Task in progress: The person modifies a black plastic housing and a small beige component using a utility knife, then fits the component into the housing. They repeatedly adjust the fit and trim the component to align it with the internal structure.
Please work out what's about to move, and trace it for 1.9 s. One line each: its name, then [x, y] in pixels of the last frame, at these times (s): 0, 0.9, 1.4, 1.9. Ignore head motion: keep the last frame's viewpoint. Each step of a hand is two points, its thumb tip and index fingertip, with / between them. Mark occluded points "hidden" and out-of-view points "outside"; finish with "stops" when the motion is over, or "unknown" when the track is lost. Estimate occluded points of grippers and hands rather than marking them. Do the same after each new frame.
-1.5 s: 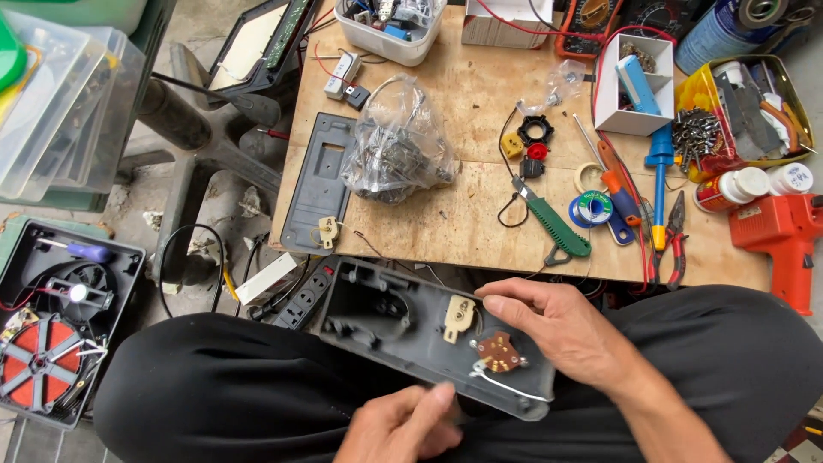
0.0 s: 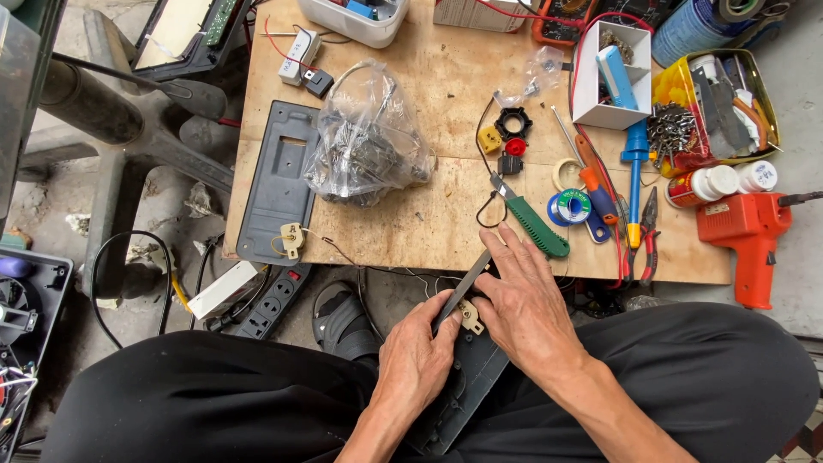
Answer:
right hand: [476, 298]/[480, 294] [491, 276]/[495, 286] [489, 274]/[493, 285] [470, 273]/[473, 272]

